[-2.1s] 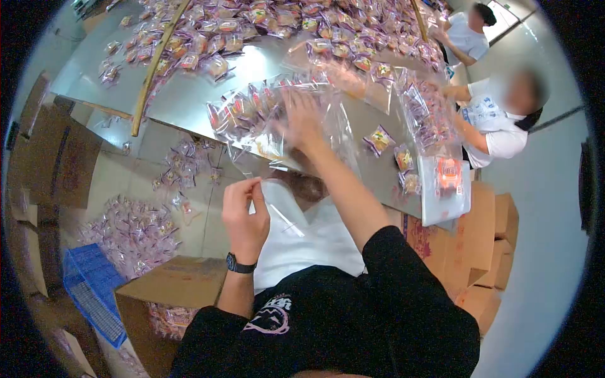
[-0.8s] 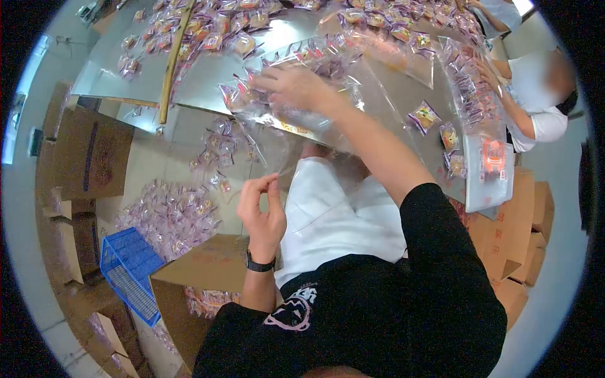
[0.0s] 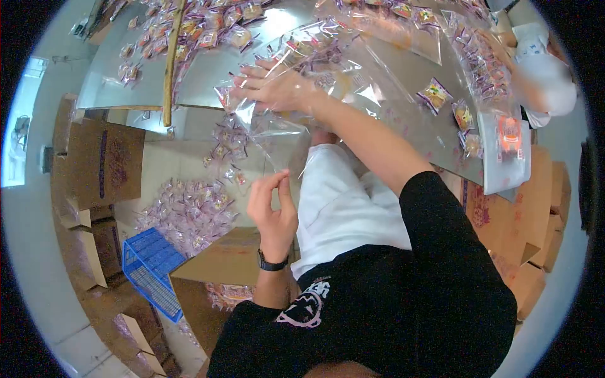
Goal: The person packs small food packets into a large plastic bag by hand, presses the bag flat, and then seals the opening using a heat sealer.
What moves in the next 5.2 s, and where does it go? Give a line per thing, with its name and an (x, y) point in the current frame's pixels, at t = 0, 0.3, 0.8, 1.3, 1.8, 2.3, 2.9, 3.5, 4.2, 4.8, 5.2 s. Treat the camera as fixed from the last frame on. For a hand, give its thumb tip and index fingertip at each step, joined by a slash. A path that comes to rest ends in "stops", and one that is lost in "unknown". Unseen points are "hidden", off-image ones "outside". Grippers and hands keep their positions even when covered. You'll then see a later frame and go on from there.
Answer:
large clear plastic bag: (307, 94) (313, 90) (315, 97) (313, 102) (302, 89) (334, 89) (320, 87) (317, 71) (302, 77) (326, 83) (335, 86)
handful of purple-edged snack packets: hidden hidden hidden hidden hidden hidden hidden hidden hidden (468, 123) (388, 182)
left hand: (284, 177)/(285, 173) (281, 182)/(282, 174) (276, 176)/(277, 170) (245, 179)/(244, 173) (232, 177)/(227, 173) (344, 154)/(336, 132) (342, 89)/(330, 68) (340, 88)/(325, 70) (340, 85)/(332, 66) (372, 105)/(372, 83) (317, 143)/(314, 127)
right hand: (257, 106)/(231, 91) (250, 104)/(235, 95) (236, 103)/(227, 81) (272, 76)/(266, 49) (276, 77)/(273, 47) (364, 136)/(370, 89) (417, 35)/(435, 17) outside outside (481, 115)/(465, 95) (395, 197)/(377, 150)

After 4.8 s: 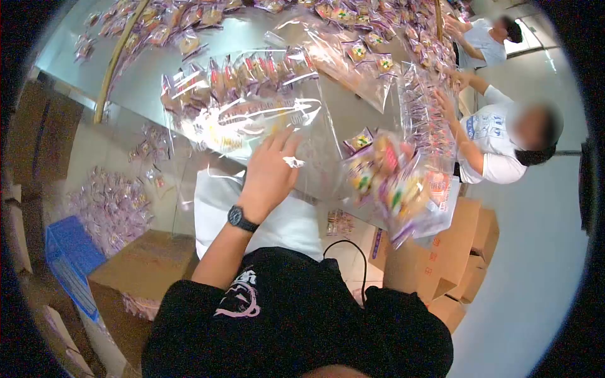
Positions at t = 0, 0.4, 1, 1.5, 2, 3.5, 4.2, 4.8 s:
large clear plastic bag: (251, 123) (253, 140) (244, 147) (239, 151) (259, 138) (263, 133) (265, 142) (265, 141)
handful of purple-edged snack packets: (389, 181) (290, 234) (260, 162) (271, 138) (281, 125) (272, 129) (265, 149) (260, 148)
left hand: (292, 154)/(297, 132) (224, 193)/(222, 180) (206, 188)/(205, 181) (225, 175)/(221, 168) (272, 202)/(270, 195) (228, 170)/(209, 158) (230, 172)/(210, 160) (223, 170)/(211, 160)
right hand: (405, 178)/(395, 154) (294, 249)/(284, 203) (262, 177)/(269, 135) (271, 146)/(287, 101) (266, 148)/(283, 115) (291, 117)/(294, 89) (252, 172)/(242, 140) (238, 170)/(245, 128)

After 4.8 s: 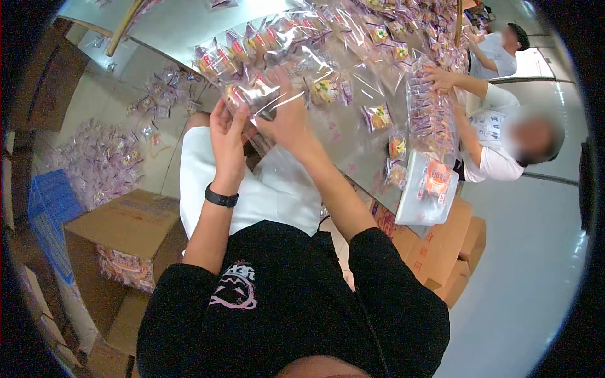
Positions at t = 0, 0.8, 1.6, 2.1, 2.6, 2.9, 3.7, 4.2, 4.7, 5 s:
large clear plastic bag: (288, 87) (286, 84) (287, 82) (286, 84) (285, 86) (286, 87) (283, 88) (283, 90) (284, 88) (279, 96)
handful of purple-edged snack packets: (284, 92) (281, 89) (285, 84) (283, 86) (276, 81) (277, 77) (270, 79) (262, 75) (261, 73) (261, 80)
left hand: (242, 105)/(225, 100) (223, 112)/(231, 103) (222, 111)/(235, 108) (224, 113)/(234, 112) (225, 114)/(233, 111) (222, 110)/(234, 109) (225, 114)/(230, 111) (226, 115)/(232, 111) (225, 115)/(233, 112) (217, 120)/(226, 118)
right hand: (254, 111)/(272, 68) (254, 115)/(270, 81) (322, 100)/(330, 74) (306, 103)/(323, 81) (280, 95)/(293, 70) (295, 100)/(303, 73) (304, 82)/(309, 63) (279, 92)/(288, 68) (294, 86)/(310, 55) (348, 117)/(349, 90)

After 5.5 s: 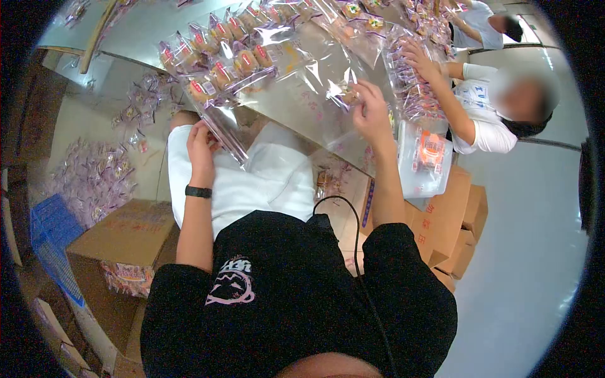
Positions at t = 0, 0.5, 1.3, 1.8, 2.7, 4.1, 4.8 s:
large clear plastic bag: (260, 87) (261, 89) (262, 84) (262, 84) (256, 78) (270, 78) (265, 78)
purple-edged snack packet: (346, 94) (346, 94) (372, 86) (307, 101) (315, 130) (287, 52) (280, 46)
left hand: (205, 125)/(209, 121) (207, 132)/(208, 128) (193, 140)/(191, 138) (199, 133)/(195, 132) (260, 126)/(267, 109) (281, 105)/(279, 99) (189, 133)/(183, 125)
right hand: (356, 104)/(351, 83) (355, 112)/(360, 99) (366, 92)/(381, 69) (302, 114)/(317, 92) (320, 133)/(320, 118) (277, 68)/(290, 48) (264, 72)/(277, 41)

